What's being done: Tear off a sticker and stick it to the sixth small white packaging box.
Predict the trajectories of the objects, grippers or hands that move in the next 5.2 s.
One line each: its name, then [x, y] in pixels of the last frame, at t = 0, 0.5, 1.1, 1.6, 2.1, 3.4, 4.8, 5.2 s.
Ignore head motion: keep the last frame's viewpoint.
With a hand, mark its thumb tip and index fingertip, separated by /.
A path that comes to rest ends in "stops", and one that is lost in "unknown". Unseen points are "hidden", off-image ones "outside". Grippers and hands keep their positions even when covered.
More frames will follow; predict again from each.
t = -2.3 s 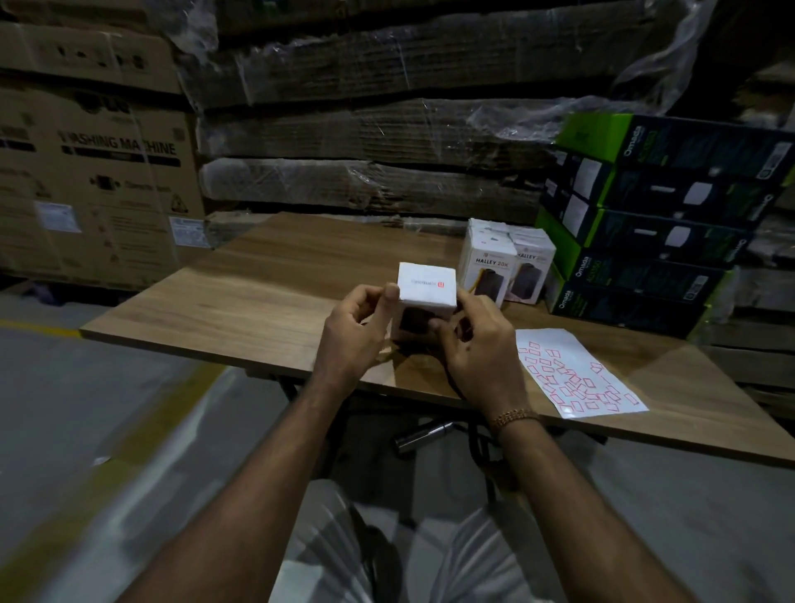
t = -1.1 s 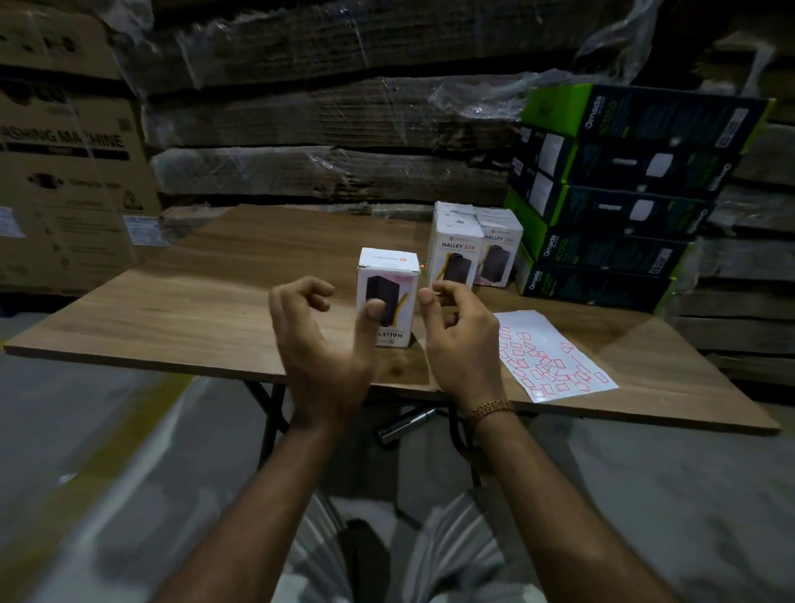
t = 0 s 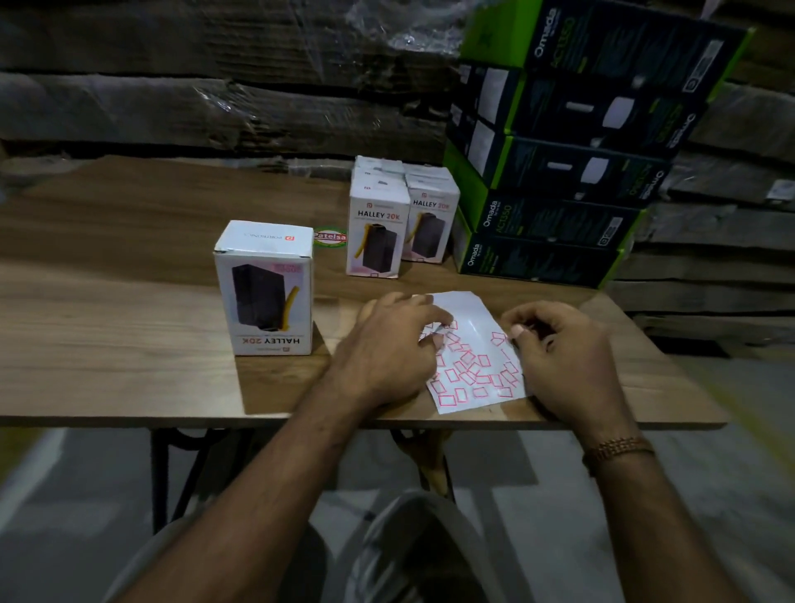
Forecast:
small red-bordered sticker: hidden hidden [450, 333] [462, 331] [466, 325] [261, 253] [252, 252] [253, 249]
left hand: [439, 332]/[452, 307] [438, 338]/[430, 273] [437, 338]/[440, 289] [435, 334]/[440, 294] [425, 321]/[442, 284] [234, 281]/[228, 234] [243, 261]/[229, 233] [245, 264]/[227, 228]
right hand: [522, 328]/[507, 320] [468, 334]/[439, 318] [461, 332]/[446, 331] [465, 323]/[459, 327] [473, 315]/[464, 316] [267, 233]/[264, 234] [255, 240]/[259, 241] [262, 240]/[257, 223]

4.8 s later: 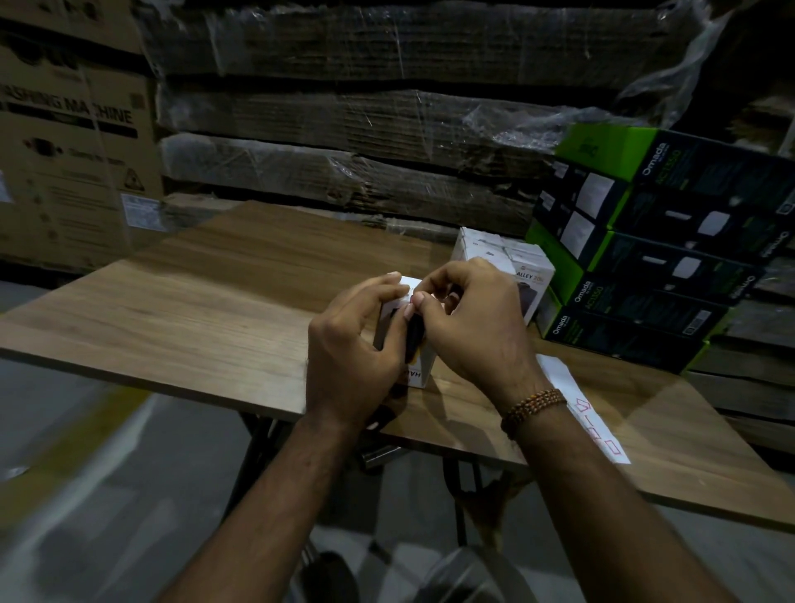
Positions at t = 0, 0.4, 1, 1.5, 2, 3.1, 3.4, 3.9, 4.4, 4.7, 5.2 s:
small white Halley 20K box: [405, 333] [405, 332] [407, 332] [407, 332] [406, 332] [425, 314] [434, 297] [427, 312] [420, 325] [402, 315] [397, 319]
small red-bordered sticker: [412, 301] [412, 299] [414, 306] [414, 306] hidden [442, 294] [478, 324] [455, 338] [433, 352] [420, 359] [411, 346]
left hand: [402, 306]/[396, 284] [404, 309]/[397, 281] [402, 309]/[393, 281] [402, 308]/[393, 279] [383, 308]/[391, 277] [404, 310]/[374, 244] [424, 327]/[378, 270] [405, 324]/[393, 279] [421, 335]/[388, 265] [390, 299]/[374, 275] [386, 288]/[379, 292]
right hand: [416, 292]/[420, 294] [419, 292]/[420, 280] [430, 304]/[418, 295] [432, 306]/[419, 293] [416, 301]/[417, 293] [425, 319]/[458, 268] [443, 315]/[470, 289] [426, 344]/[464, 312] [417, 363]/[446, 309] [417, 379]/[453, 298] [420, 352]/[439, 310]

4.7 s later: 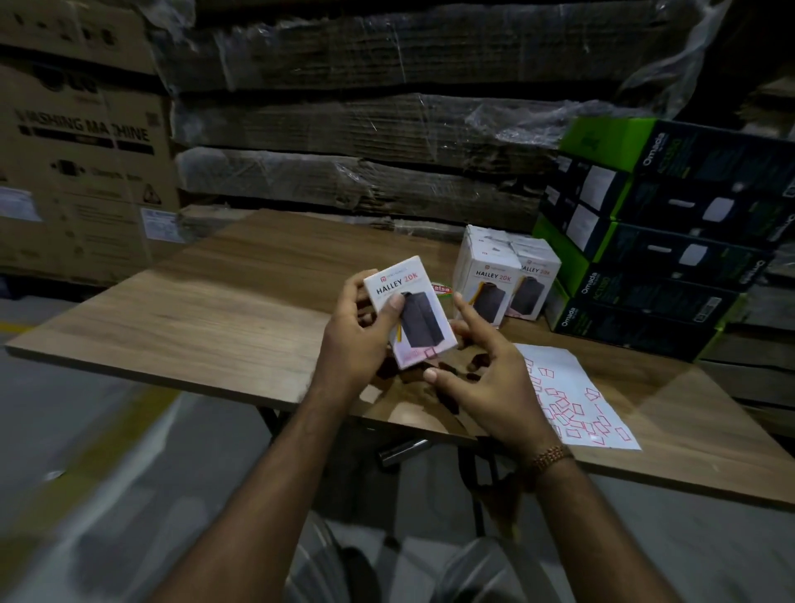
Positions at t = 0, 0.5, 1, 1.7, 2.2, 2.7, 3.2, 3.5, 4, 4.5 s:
small white Halley 20K box: [411, 312] [408, 316] [410, 321] [438, 322] [436, 323] [438, 324] [440, 324] [441, 326] [441, 312] [451, 310]
small red-bordered sticker: [430, 353] [421, 341] [422, 345] [449, 324] [444, 328] [446, 327] [448, 328] [449, 330] [445, 339] [445, 356]
left hand: [399, 296]/[383, 274] [394, 286]/[388, 290] [398, 289]/[394, 296] [447, 330]/[406, 278] [440, 331]/[426, 287] [443, 325]/[428, 290] [444, 329]/[426, 285] [439, 337]/[431, 288] [438, 324]/[422, 272] [433, 349]/[428, 268]
right hand: [427, 372]/[459, 293] [429, 346]/[446, 305] [430, 347]/[450, 305] [461, 326]/[461, 318] [454, 327]/[456, 321] [456, 327]/[456, 326] [458, 325]/[457, 328] [462, 331]/[462, 322] [466, 327]/[472, 322] [460, 328]/[484, 305]

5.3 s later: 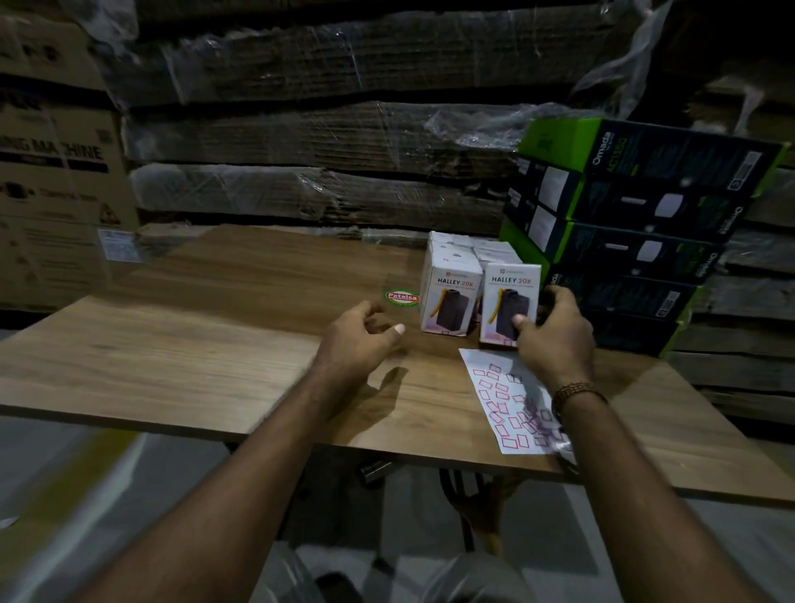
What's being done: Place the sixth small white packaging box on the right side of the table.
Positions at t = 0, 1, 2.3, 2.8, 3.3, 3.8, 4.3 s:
left hand: [400, 323]/[384, 302] [465, 292]/[458, 237] [463, 283]/[458, 242] [462, 284]/[458, 250] [459, 284]/[457, 252] [462, 284]/[455, 255] [462, 293]/[452, 247]
right hand: [521, 315]/[548, 286] [518, 326]/[522, 299] [506, 266]/[511, 245] [450, 221]/[448, 260] [453, 224]/[450, 262] [457, 223]/[449, 253] [492, 227]/[478, 221]

